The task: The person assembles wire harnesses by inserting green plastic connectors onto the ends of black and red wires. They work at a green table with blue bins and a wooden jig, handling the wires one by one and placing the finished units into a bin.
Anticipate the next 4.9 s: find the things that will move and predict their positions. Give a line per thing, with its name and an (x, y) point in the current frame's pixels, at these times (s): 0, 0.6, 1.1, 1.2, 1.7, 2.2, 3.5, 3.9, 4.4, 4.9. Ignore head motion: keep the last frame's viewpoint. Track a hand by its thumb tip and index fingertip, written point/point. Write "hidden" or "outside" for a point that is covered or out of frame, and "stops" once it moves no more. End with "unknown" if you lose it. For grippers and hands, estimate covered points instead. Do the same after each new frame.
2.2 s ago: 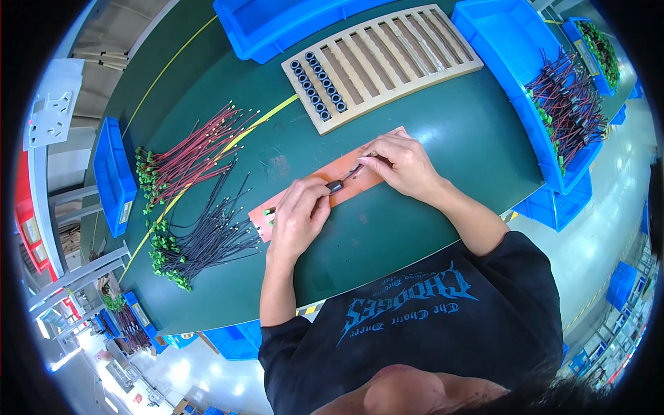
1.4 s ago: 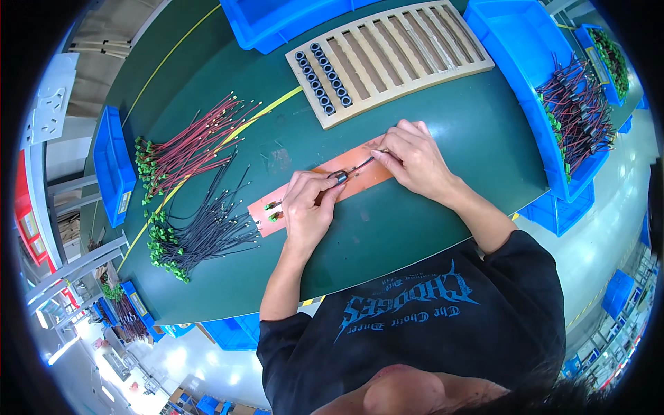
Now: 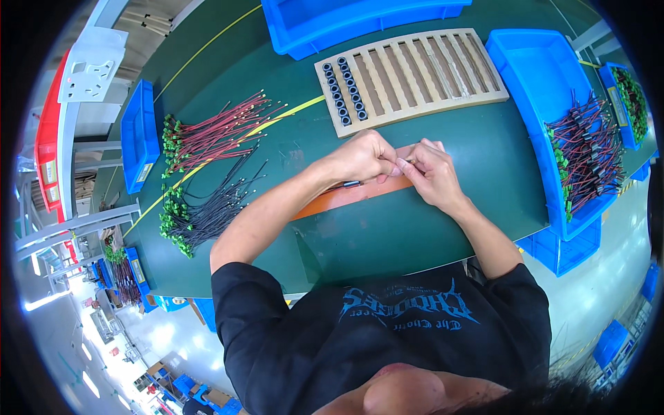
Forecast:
red and black wire harness with ferrite core: (352, 184) (355, 179) (336, 189) (346, 194) (355, 192) (337, 187) (349, 180) (335, 168) (359, 183) (367, 179)
left hand: (395, 172)/(394, 176) (354, 177)/(358, 168) (339, 195)/(351, 166) (348, 199)/(363, 171) (353, 195)/(369, 183) (327, 179)/(352, 175) (352, 178)/(363, 169) (342, 173)/(346, 163) (362, 183)/(374, 171) (373, 194)/(381, 173)
right hand: (401, 164)/(413, 169) (396, 152)/(406, 155) (342, 108)/(348, 121) (337, 119)/(342, 129) (336, 119)/(345, 128) (335, 120)/(340, 130) (339, 111)/(334, 124) (339, 112)/(337, 128) (339, 109)/(337, 125) (363, 157)/(369, 167)

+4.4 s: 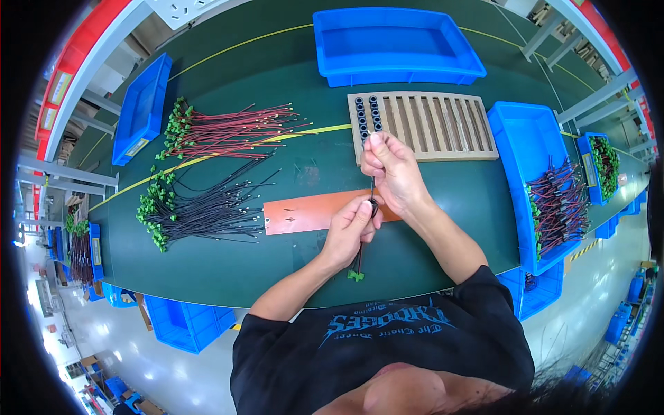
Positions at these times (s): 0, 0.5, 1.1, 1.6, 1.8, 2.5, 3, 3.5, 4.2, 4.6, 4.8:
red and black wire harness with ferrite core: (371, 206) (377, 205) (576, 175) hidden hidden hidden hidden hidden hidden hidden hidden
black ferrite ring: (386, 151) (386, 151) (386, 151) (386, 151) (386, 151) (386, 151) (389, 156) (398, 151) (389, 159) (385, 205) (385, 208)
black wire with green connector: hidden hidden hidden hidden hidden hidden hidden (187, 166) (252, 163) (321, 219) (333, 220)
red wire with green connector: hidden hidden hidden hidden hidden hidden hidden (190, 152) (256, 153) (325, 218) (337, 218)
left hand: (371, 208)/(383, 201) (380, 220)/(387, 204) (380, 228)/(382, 214) (386, 228)/(387, 223) (384, 226)/(386, 220) (217, 181)/(219, 174) (218, 161)/(221, 153) (184, 144)/(187, 142) (240, 176)/(241, 169) (334, 220)/(337, 212) (346, 220)/(348, 214)
right hand: (374, 138)/(368, 151) (382, 183)/(382, 195) (593, 160)/(585, 161) (527, 145)/(529, 143) (430, 128)/(434, 123) (383, 156)/(396, 150) (385, 152)/(398, 151) (394, 143)/(404, 142) (395, 153)/(384, 148) (392, 194)/(371, 191) (391, 197)/(374, 188)

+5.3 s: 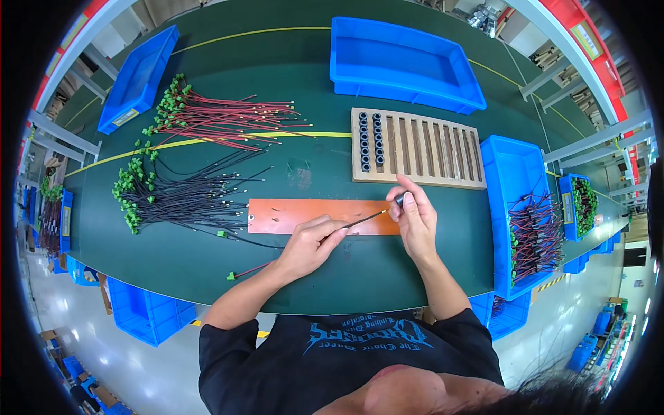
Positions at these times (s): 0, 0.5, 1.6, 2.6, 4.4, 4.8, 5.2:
black ferrite ring: (400, 199) (389, 207) (352, 226) (323, 218) (322, 220) (322, 219) (313, 223)
black wire with green connector: (325, 238) (326, 240) (372, 221) (355, 225) (352, 226) (355, 221) (356, 215)
red wire with green connector: (328, 237) (329, 239) (375, 220) (356, 223) (357, 222) (356, 215) (343, 202)
left hand: (344, 232)/(346, 225) (347, 235)/(351, 226) (317, 239)/(317, 231) (263, 213)/(263, 196) (265, 223)/(268, 211) (267, 222)/(273, 202) (298, 253)/(311, 237)
right hand: (408, 195)/(397, 176) (399, 205)/(386, 193) (358, 225)/(343, 220) (331, 220)/(319, 211) (324, 224)/(317, 220) (324, 219)/(315, 217) (313, 218)/(305, 222)

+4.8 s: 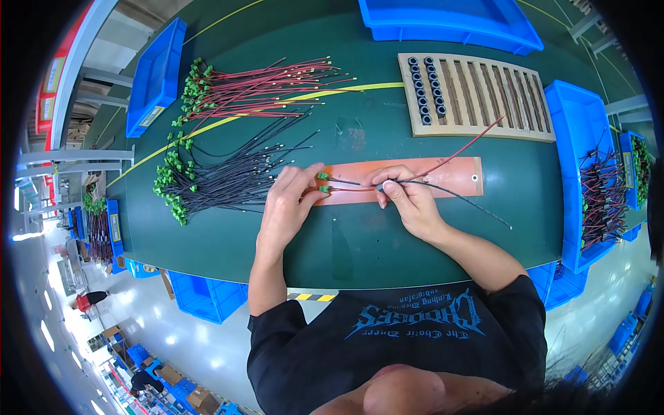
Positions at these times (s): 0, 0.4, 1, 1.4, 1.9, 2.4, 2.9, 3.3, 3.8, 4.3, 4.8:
black ferrite ring: (382, 187) (370, 190) (384, 183) (393, 178) (405, 171) (410, 162) (410, 168) (411, 166) (405, 169) stops
black wire with green connector: (419, 183) (419, 175) (348, 151) (381, 155) (388, 162) (414, 145) (411, 170) (414, 178) (411, 165) (399, 164) (396, 161)
red wire with green connector: (420, 176) (403, 162) (344, 147) (377, 151) (385, 159) (418, 148) (411, 168) (416, 175) (413, 163) (400, 166) (397, 163)
left hand: (320, 193)/(324, 171) (358, 228)/(371, 209) (286, 133)/(291, 109) (361, 155)/(365, 146) (372, 158)/(376, 149) (387, 163)/(387, 154) (386, 181)/(391, 174) (391, 180)/(396, 174) (390, 176)/(390, 174) (390, 181)/(384, 182) (393, 181)/(384, 183)
right hand: (384, 184)/(373, 182) (372, 183)/(364, 188) (372, 176)/(364, 183) (376, 182)/(368, 184) (404, 178)/(401, 165) (416, 161)/(412, 155) (417, 163)/(424, 162) (419, 162)/(426, 161) (415, 167)/(421, 163) (413, 175)/(413, 160) (417, 172)/(413, 152)

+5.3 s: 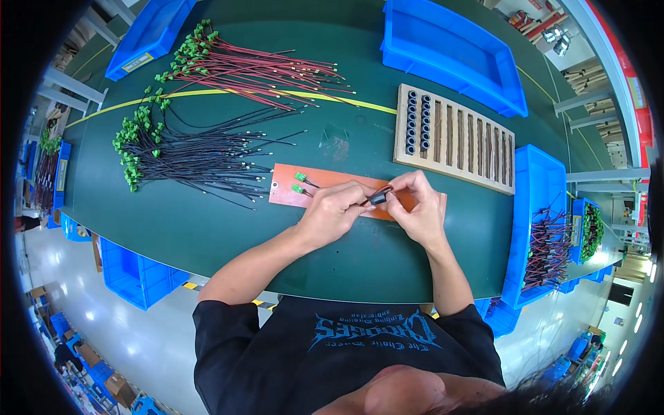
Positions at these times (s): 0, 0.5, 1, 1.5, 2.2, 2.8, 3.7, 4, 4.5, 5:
black wire with green connector: (379, 192) (375, 189) (373, 184) (368, 183) (366, 184) (370, 181) (378, 199) (380, 199) (378, 190) (393, 200)
red wire with green connector: (378, 192) (375, 191) (375, 183) (370, 181) (367, 186) (369, 185) (379, 202) (382, 200) (378, 195) (395, 202)
left hand: (365, 206)/(369, 200) (365, 204)/(362, 205) (365, 202)/(358, 202) (363, 199)/(357, 199) (363, 201)/(360, 197) (365, 201)/(360, 195) (368, 207)/(370, 204) (369, 201)/(372, 199) (363, 199)/(370, 193) (385, 203)/(383, 204)
right hand: (389, 195)/(391, 187) (389, 197)/(391, 191) (388, 193)/(392, 186) (397, 188)/(399, 186) (389, 195)/(390, 188) (408, 181)/(408, 168) (401, 201)/(393, 194) (400, 202)/(390, 197) (419, 192)/(404, 194) (408, 200)/(402, 198)

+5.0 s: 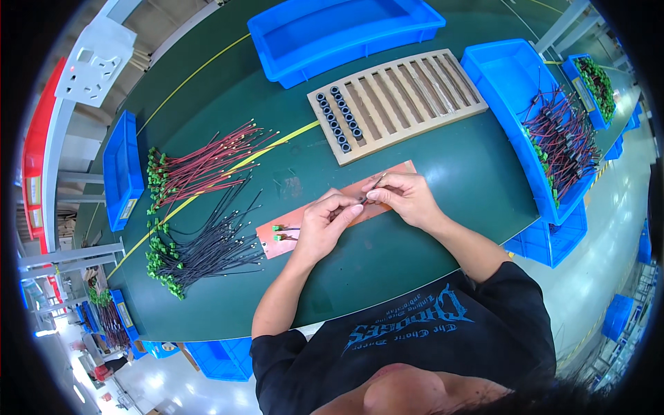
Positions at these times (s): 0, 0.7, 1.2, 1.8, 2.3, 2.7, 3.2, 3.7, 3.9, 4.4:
black ferrite ring: (357, 202) (348, 206) (353, 205) (363, 203) (362, 205) (363, 208) (346, 214) (346, 207) stops
black wire with green connector: (361, 200) (356, 199) (358, 201) (363, 202) (362, 204) (363, 206) (344, 210) (345, 204) stops
red wire with green connector: (364, 200) (362, 200) (361, 202) (365, 205) (364, 207) (365, 210) (348, 217) (347, 210) stops
left hand: (356, 207)/(357, 207) (353, 207)/(354, 210) (355, 212)/(355, 215) (362, 213)/(362, 215) (360, 209)/(363, 220) (361, 212)/(364, 221) (308, 225)/(305, 210) (296, 238)/(284, 215) (317, 230)/(308, 213) (342, 209)/(338, 208)
right hand: (372, 192)/(367, 193) (383, 177)/(379, 185) (373, 191)/(366, 190) (372, 190)/(364, 193) (369, 194)/(359, 199) (368, 197)/(361, 202) (377, 184)/(377, 189) (380, 182)/(381, 181) (384, 184)/(387, 182) (382, 185)/(390, 185)

